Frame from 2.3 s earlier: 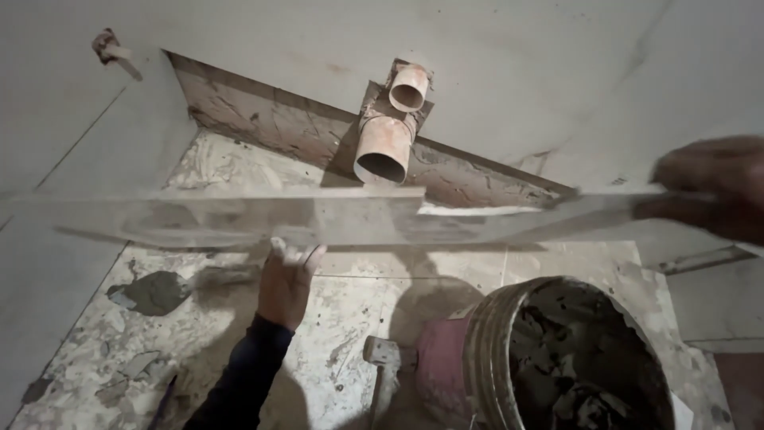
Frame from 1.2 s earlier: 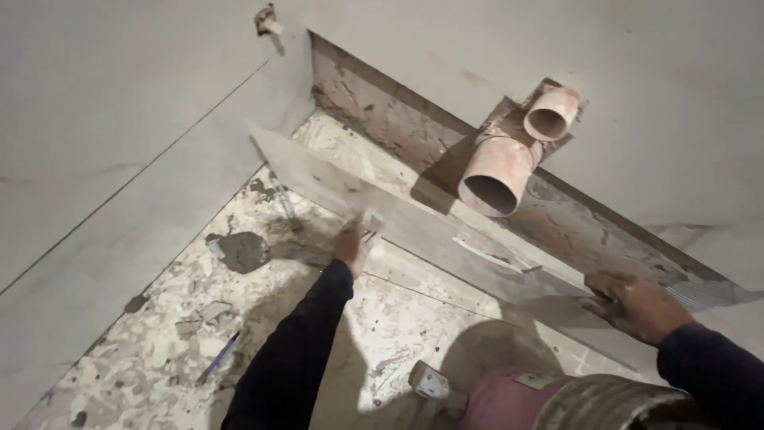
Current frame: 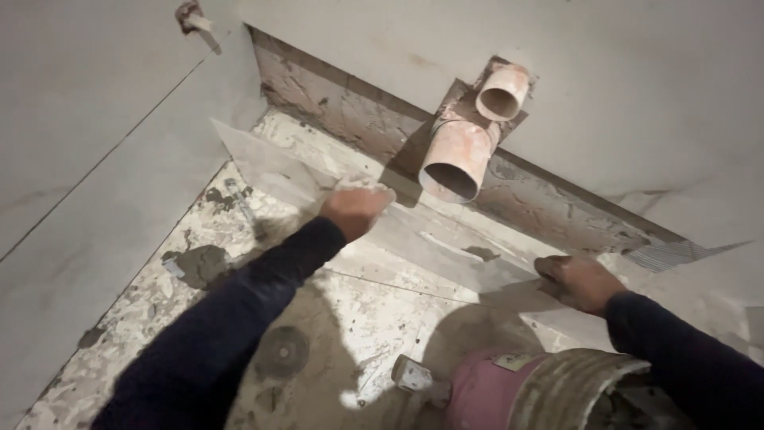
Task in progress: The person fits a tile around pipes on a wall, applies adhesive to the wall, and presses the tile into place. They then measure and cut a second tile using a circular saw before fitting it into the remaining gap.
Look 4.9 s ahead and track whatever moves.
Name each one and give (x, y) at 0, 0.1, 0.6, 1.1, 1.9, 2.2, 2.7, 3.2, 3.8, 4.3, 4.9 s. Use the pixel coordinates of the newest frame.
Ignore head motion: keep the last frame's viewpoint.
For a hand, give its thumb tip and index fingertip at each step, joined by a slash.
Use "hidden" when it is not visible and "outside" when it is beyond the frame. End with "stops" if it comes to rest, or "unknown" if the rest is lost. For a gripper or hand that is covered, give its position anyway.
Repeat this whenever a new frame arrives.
long notched grey tile with ribbed back: (424, 242) (425, 242) (434, 225) (440, 213) (436, 194) (436, 179) (430, 178) (431, 174) (438, 176) (436, 188) (460, 194)
left hand: (381, 205)/(388, 192) (378, 202)/(386, 194) (377, 169)/(383, 157) (382, 159)/(385, 143) (386, 129)/(388, 120) (387, 130)/(390, 118) (381, 131)/(383, 130) (386, 133)/(395, 120) (377, 143)/(387, 124) (360, 158)/(354, 114) (357, 146)/(347, 116)
right hand: (539, 286)/(545, 274) (538, 283)/(542, 271) (528, 244)/(532, 232) (529, 226)/(531, 210) (518, 205)/(525, 196) (521, 197)/(527, 188) (524, 189)/(535, 180) (525, 186)/(537, 179) (594, 249)/(597, 219) (727, 346)/(740, 335) (659, 288)/(670, 286)

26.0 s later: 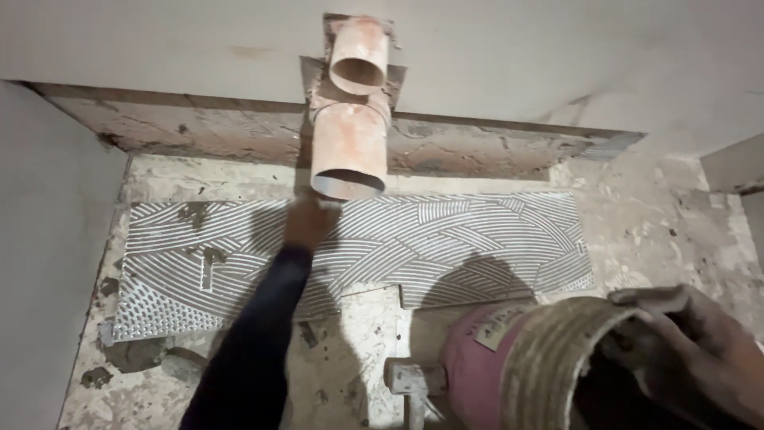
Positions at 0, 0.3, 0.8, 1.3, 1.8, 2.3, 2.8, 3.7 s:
long notched grey tile with ribbed back: (356, 248) (356, 248) (385, 270) (379, 271) (383, 259) (385, 222) (375, 195) (381, 191)
left hand: (342, 211)/(328, 204) (365, 383)/(362, 374) (312, 339)/(328, 333) (308, 343)/(303, 336) (280, 299)/(283, 299) (274, 224)/(275, 228) (272, 161)/(257, 177) (266, 156)/(273, 167)
right hand: (658, 319)/(647, 309) (648, 312)/(641, 307) (699, 278)/(678, 277) (594, 294)/(590, 298) (601, 272)/(595, 277) (618, 244)/(609, 243) unknown

